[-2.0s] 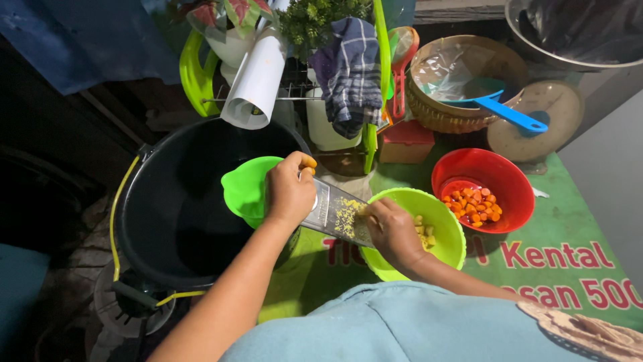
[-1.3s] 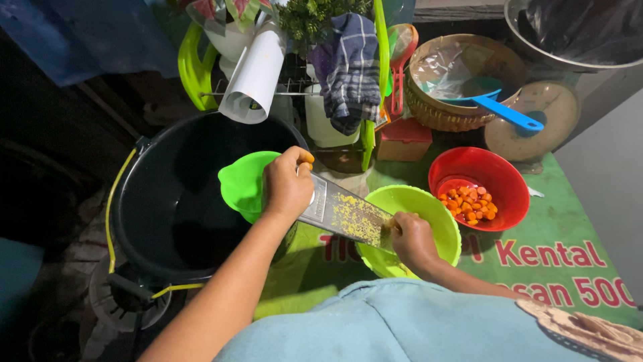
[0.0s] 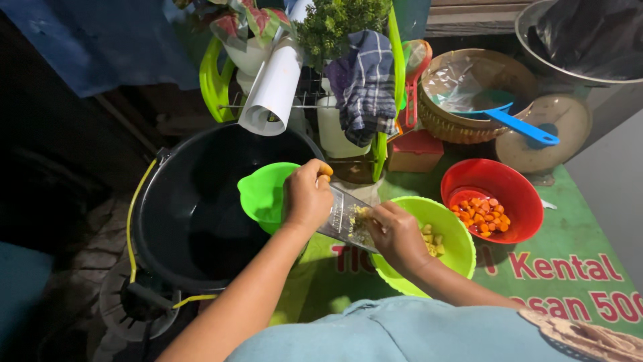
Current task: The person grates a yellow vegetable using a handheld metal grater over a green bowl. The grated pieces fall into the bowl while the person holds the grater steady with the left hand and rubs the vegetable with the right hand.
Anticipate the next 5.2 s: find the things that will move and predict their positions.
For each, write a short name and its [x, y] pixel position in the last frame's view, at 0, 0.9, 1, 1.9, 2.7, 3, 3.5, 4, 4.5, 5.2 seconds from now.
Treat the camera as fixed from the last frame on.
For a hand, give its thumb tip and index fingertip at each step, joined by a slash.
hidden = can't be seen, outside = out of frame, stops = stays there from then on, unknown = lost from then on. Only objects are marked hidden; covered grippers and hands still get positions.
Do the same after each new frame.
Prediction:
flat metal grater: [350, 218] [349, 213] [346, 213] [363, 221] [360, 219] [367, 223] [367, 222] [364, 221] stops
small yellow vegetable piece: [366, 214] [377, 216] [358, 203] [399, 228] [370, 214] [405, 229] [403, 229] [393, 225] stops
right hand: [373, 225]/[372, 220] [384, 213]/[381, 210] [373, 214]/[370, 208] [404, 230]/[401, 226] [380, 224]/[376, 218] [406, 229]/[403, 226] [405, 231]/[402, 227] [397, 228]/[393, 224] stops

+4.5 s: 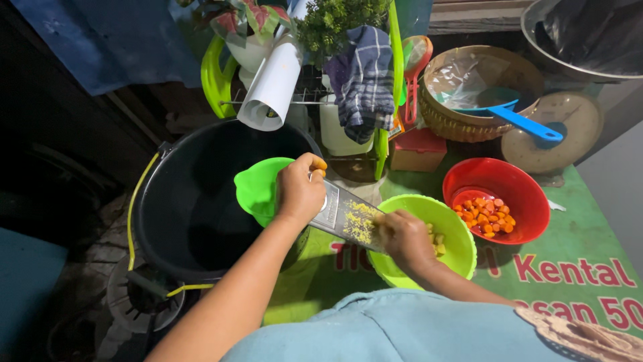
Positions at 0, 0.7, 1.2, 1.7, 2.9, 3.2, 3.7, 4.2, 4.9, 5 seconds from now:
small yellow vegetable piece: [379, 222] [382, 220] [391, 225] [387, 225] [384, 220] [367, 215] [401, 226] [381, 220] [359, 211] [363, 214]
right hand: [383, 226]/[379, 222] [386, 223]/[380, 217] [393, 226]/[391, 224] [391, 226]/[387, 223] [389, 221]/[383, 217] [376, 223]/[371, 219] [405, 231]/[400, 224] [383, 220]/[384, 217] [374, 217]/[369, 212] [373, 220]/[369, 216]

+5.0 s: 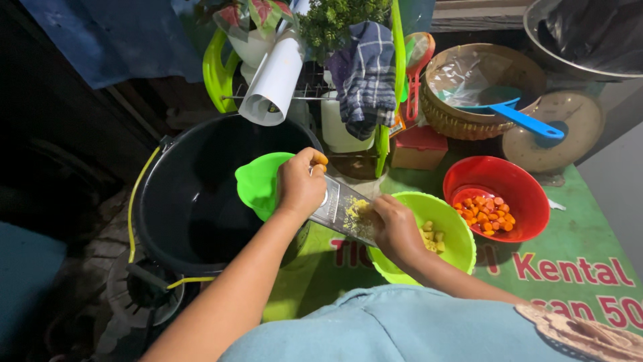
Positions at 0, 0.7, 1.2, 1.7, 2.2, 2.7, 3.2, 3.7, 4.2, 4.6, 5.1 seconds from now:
small yellow vegetable piece: [366, 211] [392, 219] [387, 219] [386, 219] [373, 216] [370, 210] [365, 209] [359, 207] [359, 206] [386, 220] [378, 213]
right hand: [375, 217]/[372, 213] [394, 218]/[391, 216] [392, 217]/[388, 217] [394, 219]/[390, 218] [382, 221]/[378, 219] [373, 220]/[373, 218] [373, 218]/[371, 217] [372, 214]/[369, 211] [373, 214]/[372, 210] [386, 218]/[387, 220] [383, 216]/[378, 214]

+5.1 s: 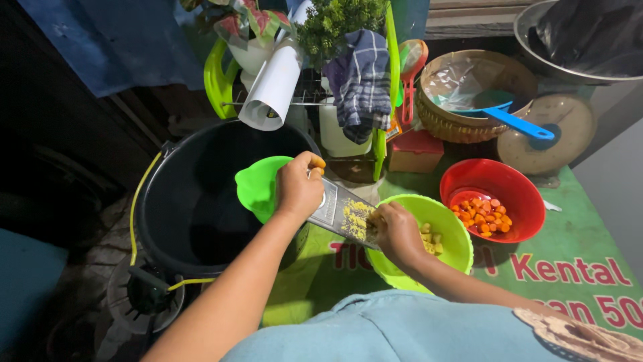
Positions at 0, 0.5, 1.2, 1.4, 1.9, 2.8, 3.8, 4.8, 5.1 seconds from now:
small yellow vegetable piece: [373, 217] [382, 227] [373, 220] [354, 212] [346, 199] [376, 218] [393, 223] [395, 222] [363, 213]
right hand: [378, 220]/[373, 218] [386, 229]/[386, 227] [377, 222]/[375, 221] [362, 221]/[360, 219] [363, 211]/[354, 205] [373, 224]/[375, 219] [389, 227]/[391, 226] [387, 223]/[388, 222] [365, 221]/[365, 216]

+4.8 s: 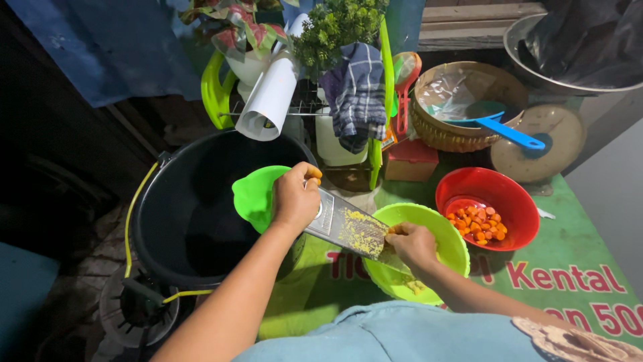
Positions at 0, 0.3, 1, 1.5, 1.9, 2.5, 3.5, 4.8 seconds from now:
small yellow vegetable piece: [392, 231] [359, 222] [381, 227] [374, 224] [354, 218] [357, 221] [353, 223] [384, 230]
right hand: [384, 232]/[385, 231] [362, 231]/[361, 225] [373, 230]/[374, 228] [371, 229]/[371, 226] [358, 228]/[359, 225] [357, 230]/[357, 228] [357, 233]/[358, 231] [390, 234]/[387, 229]

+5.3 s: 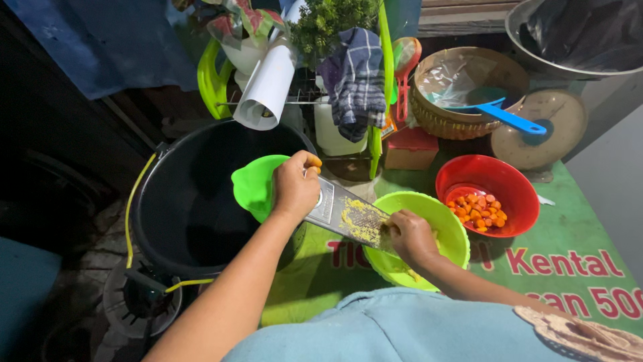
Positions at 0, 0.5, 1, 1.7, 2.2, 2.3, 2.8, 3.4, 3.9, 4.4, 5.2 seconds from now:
small yellow vegetable piece: [387, 224] [379, 223] [389, 228] [374, 221] [378, 218] [377, 218] [369, 219] [360, 211] [364, 217] stops
right hand: [389, 222]/[386, 221] [380, 225]/[376, 221] [387, 230]/[384, 229] [381, 225]/[375, 221] [376, 223]/[377, 219] [375, 222]/[376, 218] [371, 224]/[366, 218] [363, 217]/[361, 211] [368, 219]/[364, 215] [368, 220]/[363, 216] [368, 225]/[363, 223]

